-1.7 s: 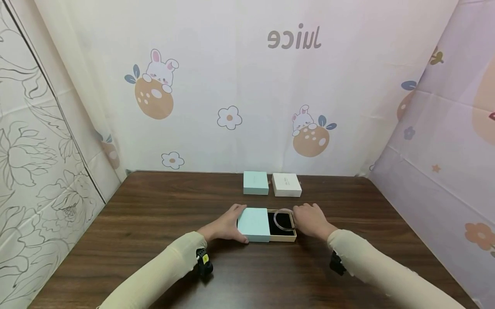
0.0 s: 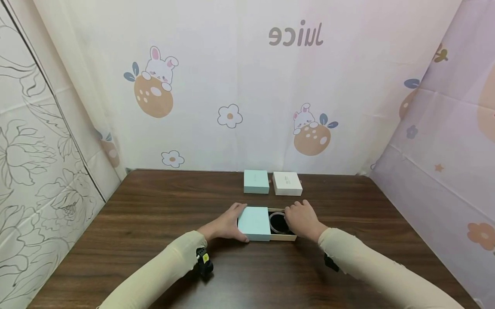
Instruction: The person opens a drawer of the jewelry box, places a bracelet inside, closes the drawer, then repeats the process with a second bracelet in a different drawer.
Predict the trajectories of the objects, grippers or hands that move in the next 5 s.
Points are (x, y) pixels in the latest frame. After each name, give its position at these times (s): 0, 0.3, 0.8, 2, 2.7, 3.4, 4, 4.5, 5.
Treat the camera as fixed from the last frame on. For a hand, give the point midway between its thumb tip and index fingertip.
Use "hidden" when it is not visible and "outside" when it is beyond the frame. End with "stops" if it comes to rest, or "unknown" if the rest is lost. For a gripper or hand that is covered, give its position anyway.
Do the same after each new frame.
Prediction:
right hand: (297, 219) (297, 218) (306, 219) (303, 227) (297, 227) (290, 227) (286, 227) (282, 227) (279, 226)

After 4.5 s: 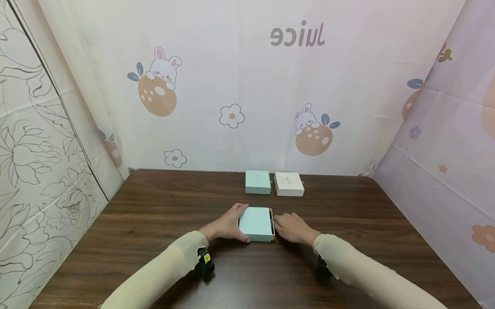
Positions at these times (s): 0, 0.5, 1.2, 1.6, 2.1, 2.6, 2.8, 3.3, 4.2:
light blue jewelry box with sliding drawer: (256, 223) (255, 223) (255, 222) (252, 219) (241, 210) (233, 194) (230, 187) (225, 175) hidden
left hand: (257, 222) (257, 222) (256, 221) (253, 218) (242, 209) (233, 194) (231, 186) (229, 177) unknown
right hand: (283, 227) (280, 227) (279, 226) (276, 222) (265, 211) (252, 195) (250, 187) (245, 177) unknown

